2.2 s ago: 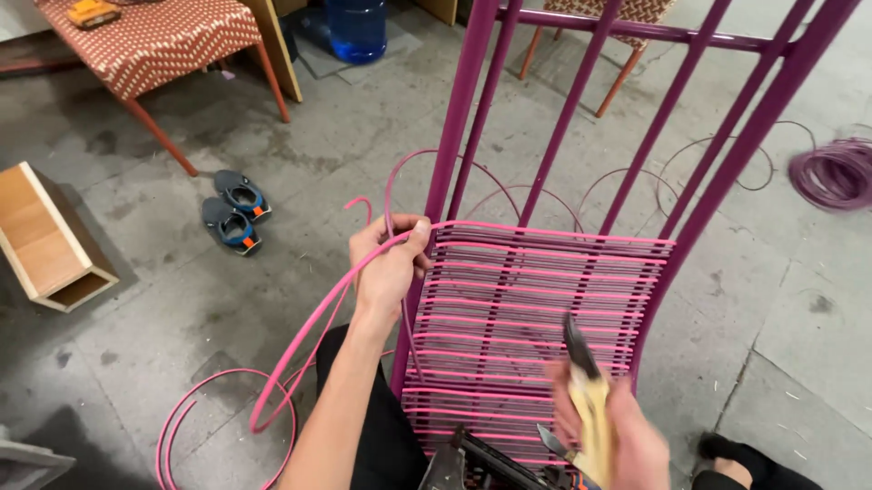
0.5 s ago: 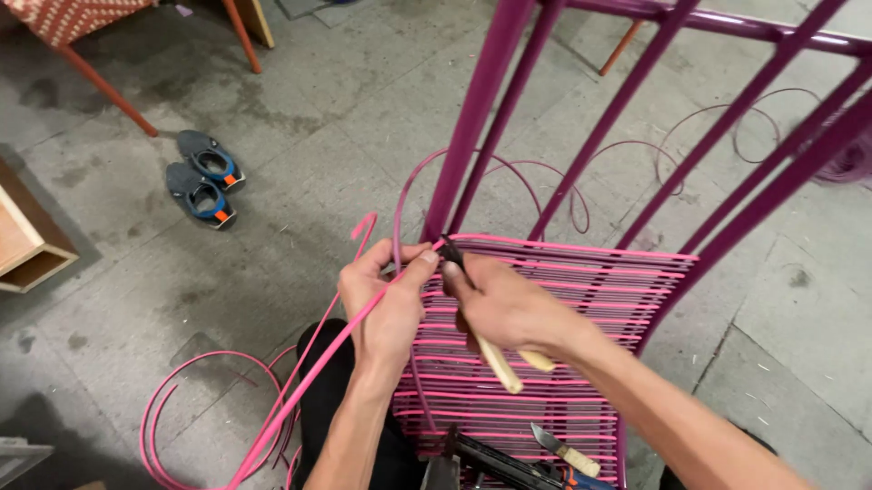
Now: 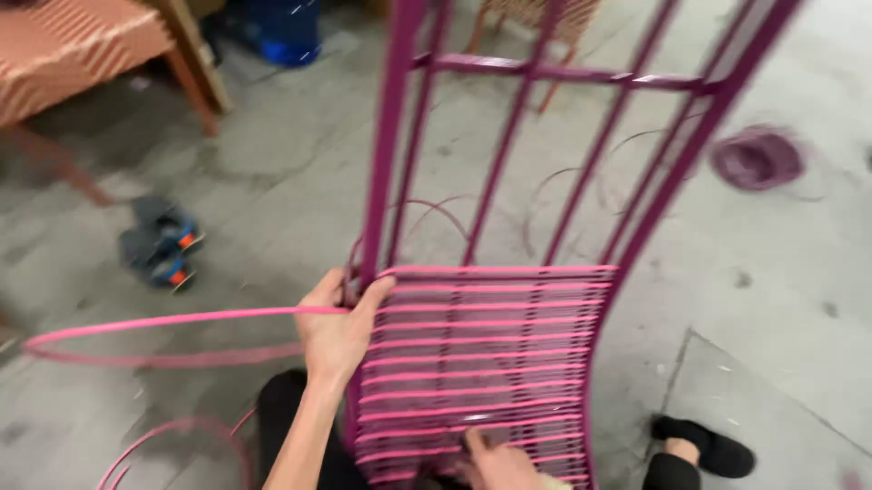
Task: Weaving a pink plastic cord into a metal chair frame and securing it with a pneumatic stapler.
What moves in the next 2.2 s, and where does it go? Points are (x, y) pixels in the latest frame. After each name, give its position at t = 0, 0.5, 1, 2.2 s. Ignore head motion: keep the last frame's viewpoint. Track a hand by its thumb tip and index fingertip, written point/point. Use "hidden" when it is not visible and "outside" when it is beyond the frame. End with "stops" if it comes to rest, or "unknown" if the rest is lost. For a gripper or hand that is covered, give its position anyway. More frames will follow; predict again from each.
pink plastic cord: (177, 320) (210, 357) (268, 293) (301, 304)
purple metal chair frame: (497, 259) (517, 240) (544, 214) (547, 215)
purple plastic cord: (409, 204) (444, 177) (338, 222) (366, 225)
left hand: (380, 274)/(371, 274) (387, 272)/(373, 290) (329, 267)/(357, 274) (353, 312)/(385, 325)
right hand: (462, 457)/(471, 425) (479, 439)/(481, 423) (421, 266)/(442, 222) (415, 394)/(410, 405)

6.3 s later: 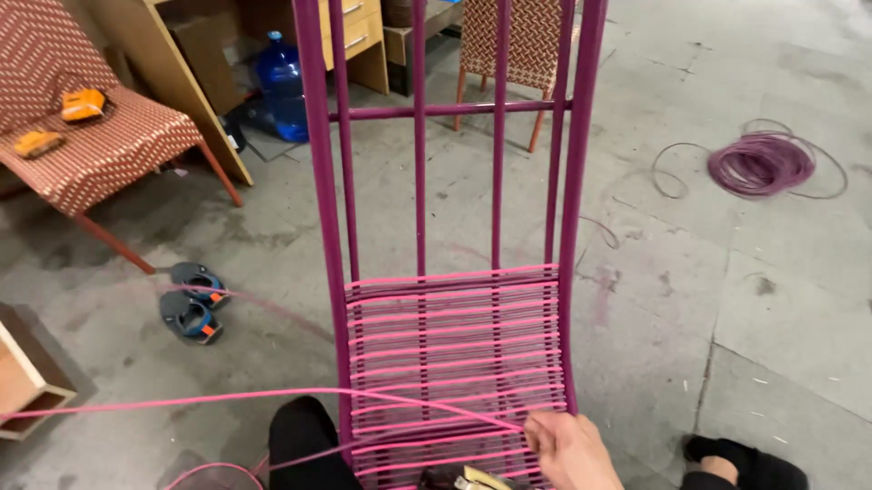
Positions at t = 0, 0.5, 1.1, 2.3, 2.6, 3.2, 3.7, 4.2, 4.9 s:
pink plastic cord: (293, 395) (343, 438) (514, 395) (488, 393) (458, 398) (466, 379) (403, 320) (375, 298) (391, 306)
purple metal chair frame: (456, 259) (456, 259) (456, 259) (456, 259) (456, 259) (456, 259) (452, 216) (453, 209) (466, 200)
purple plastic cord: (320, 455) (369, 383) hidden hidden hidden hidden (370, 317) (388, 294) (383, 305)
left hand: (15, 402)/(40, 388) (488, 431)/(493, 408) (501, 411)/(503, 437) (474, 410)/(471, 422) (451, 401)/(450, 399) (466, 378)/(469, 370) (490, 284)/(498, 271) (510, 276)/(519, 258) (516, 270)/(528, 255)
right hand: (541, 431)/(537, 438) (510, 411)/(516, 437) (540, 392)/(536, 381) (506, 386)/(505, 377) (470, 380)/(461, 371) (488, 367)/(486, 373) (559, 292)/(544, 293) (555, 288)/(544, 292) (550, 254)/(555, 244)

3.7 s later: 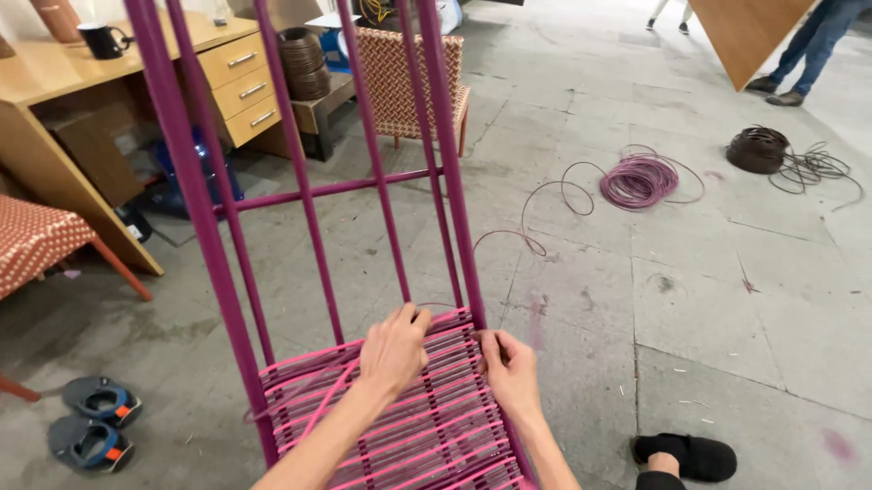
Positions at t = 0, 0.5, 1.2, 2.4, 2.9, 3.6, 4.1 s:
pink plastic cord: (331, 395) (298, 376) (313, 383) (291, 412) (278, 423) stops
pneumatic stapler: hidden hidden hidden hidden (546, 400) (506, 363) (502, 363)
purple metal chair frame: (352, 286) (355, 277) (361, 269) (357, 284) (353, 293) (348, 286) (347, 285)
purple plastic cord: (293, 399) (312, 368) (304, 385) (302, 397) (296, 393) (299, 387) (298, 385)
left hand: (416, 339)/(422, 325) (438, 326)/(443, 307) (439, 321)/(447, 304) (439, 320)/(445, 309) (438, 318)/(442, 306) (441, 326)/(440, 307) (438, 325)/(438, 311)
right hand: (485, 335)/(473, 338) (483, 330)/(474, 335) (470, 299)/(473, 288) unknown

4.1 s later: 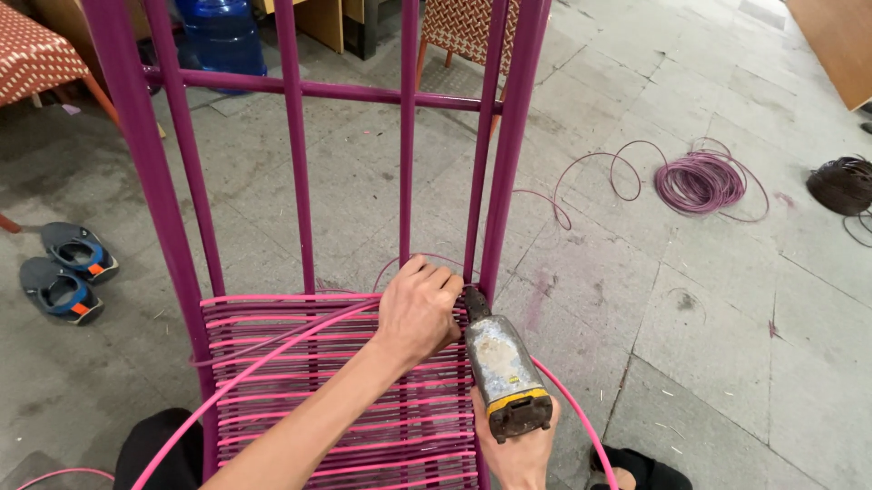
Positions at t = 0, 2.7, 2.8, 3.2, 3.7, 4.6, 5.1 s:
pink plastic cord: (238, 378) (278, 384) (278, 381) (296, 376) (307, 373) (223, 390) (252, 367)
purple plastic cord: (266, 343) (265, 362) (263, 363) (265, 364) (270, 369) (217, 359) (245, 348)
left hand: (446, 314)/(450, 299) (449, 319)/(458, 305) (451, 320)/(458, 306) (449, 316)/(453, 302) (446, 323)/(453, 302) (371, 320)/(378, 310) (376, 323)/(382, 299)

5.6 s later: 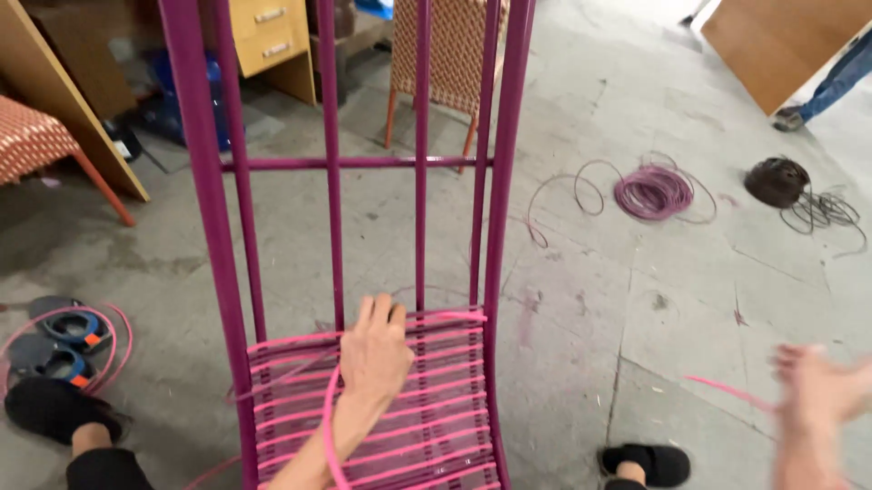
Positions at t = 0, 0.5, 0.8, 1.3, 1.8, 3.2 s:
pink plastic cord: (330, 402) (315, 418) (313, 412) (302, 406) (313, 411) (305, 411)
left hand: (397, 339)/(400, 315) (401, 343)/(402, 323) (395, 344)/(399, 314) (380, 336)/(391, 310) (392, 341)/(404, 304) (397, 330)/(416, 302)
right hand: (818, 345)/(831, 347) (549, 346)/(546, 331) (453, 313)/(443, 301) (443, 314)/(441, 299) (447, 314)/(463, 295) (459, 309)/(443, 293)

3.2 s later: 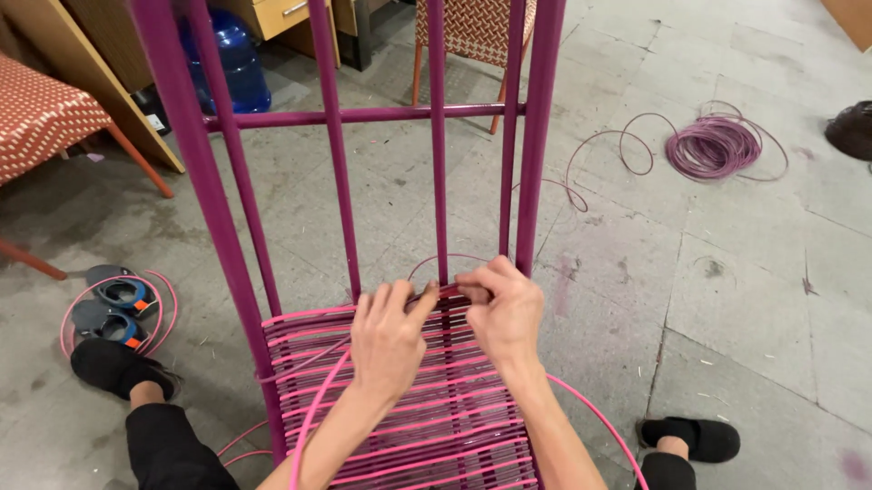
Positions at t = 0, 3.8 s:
pink plastic cord: (316, 402) (299, 351)
purple metal chair frame: (388, 259) (397, 276)
purple plastic cord: (304, 363) (303, 322)
left hand: (412, 315)/(431, 285) (432, 284)/(428, 290)

